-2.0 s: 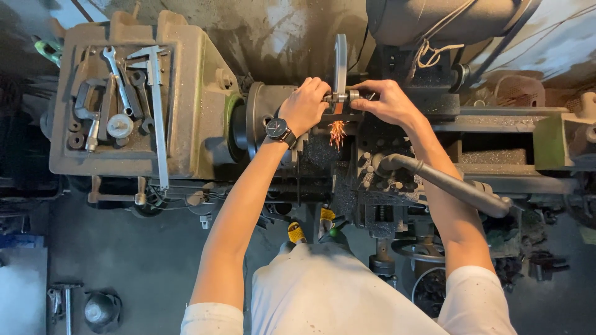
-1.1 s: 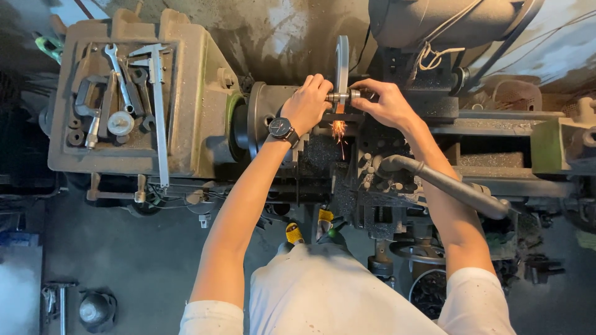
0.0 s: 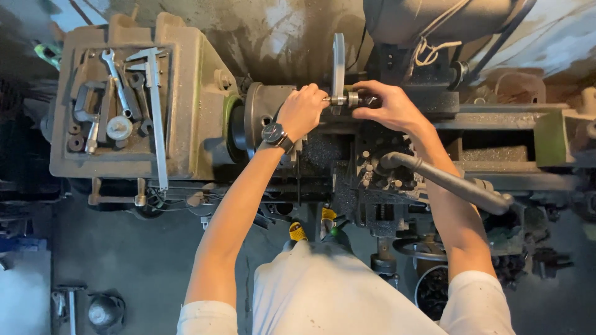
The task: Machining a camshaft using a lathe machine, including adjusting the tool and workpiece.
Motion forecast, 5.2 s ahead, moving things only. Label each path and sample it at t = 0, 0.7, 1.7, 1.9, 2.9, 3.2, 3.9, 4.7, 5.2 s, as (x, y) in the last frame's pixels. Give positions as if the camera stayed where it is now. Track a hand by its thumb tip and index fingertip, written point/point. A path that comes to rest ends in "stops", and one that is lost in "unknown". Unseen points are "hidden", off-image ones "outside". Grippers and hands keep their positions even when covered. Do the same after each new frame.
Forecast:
steel camshaft: (346, 99) (356, 110) (349, 108) (344, 105) (338, 94) stops
left hand: (325, 101)/(324, 99) (334, 112)/(338, 106) (323, 111)/(323, 107) (320, 109)/(319, 103) (321, 100)/(318, 95) (320, 97)/(318, 96) (318, 102)/(319, 94) (320, 103)/(318, 94) (322, 99)/(318, 97)
right hand: (352, 113)/(353, 84) (438, 273)/(447, 267) (402, 270)/(402, 277) (414, 269)/(422, 274) (359, 110)/(354, 86) (347, 112)/(348, 86) (341, 98)/(345, 88) (342, 93)/(344, 86) (343, 103)/(345, 83)

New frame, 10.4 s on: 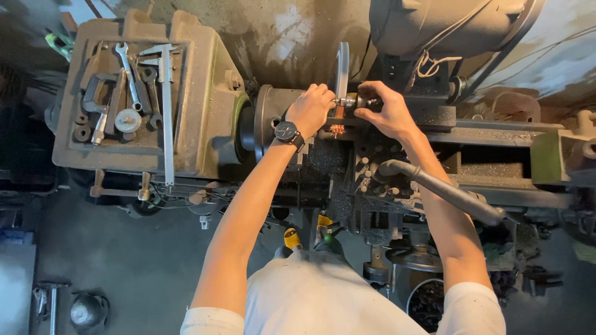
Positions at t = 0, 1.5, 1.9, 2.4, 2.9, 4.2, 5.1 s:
right hand: (355, 112)/(360, 87) (354, 104)/(357, 94) (354, 110)/(358, 91) (355, 96)/(358, 93) (354, 114)/(358, 92) (355, 104)/(357, 94) (358, 94)/(358, 93)

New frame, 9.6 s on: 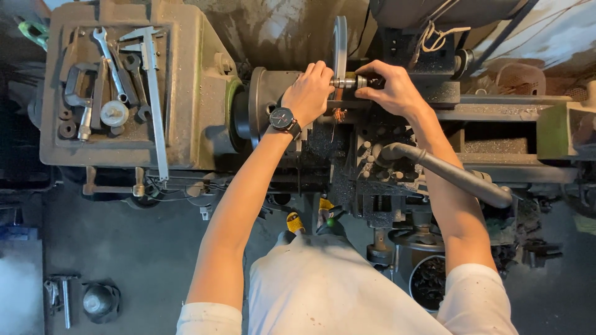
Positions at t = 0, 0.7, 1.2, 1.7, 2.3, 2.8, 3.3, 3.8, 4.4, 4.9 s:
right hand: (356, 93)/(357, 74) (356, 85)/(358, 72) (355, 92)/(358, 70) (358, 74)/(358, 73) (357, 98)/(359, 69) (357, 92)/(359, 74) (357, 84)/(359, 74) (356, 88)/(357, 67) (358, 79)/(359, 75) (357, 94)/(359, 70)

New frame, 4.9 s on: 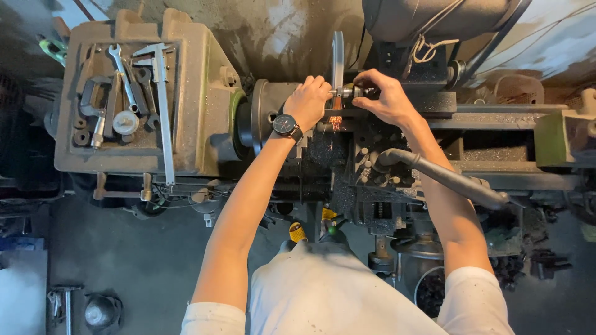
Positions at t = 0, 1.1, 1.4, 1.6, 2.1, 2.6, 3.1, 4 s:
steel camshaft: (348, 91) (343, 112) (339, 111) (341, 113) (365, 109) (365, 110) (363, 126) (355, 126)
left hand: (331, 94)/(328, 93) (204, 209)/(203, 218) (173, 255)/(176, 274) (225, 224)/(227, 234) (369, 114)/(377, 103) (361, 112)/(369, 103) (362, 136)/(369, 120) (335, 130)/(323, 105)
right hand: (353, 101)/(355, 80) (353, 119)/(353, 102) (350, 121)/(350, 103) (353, 120)/(354, 99) (365, 117)/(372, 91) (373, 118)/(397, 117) (390, 123)/(395, 129) (382, 125)/(382, 129)

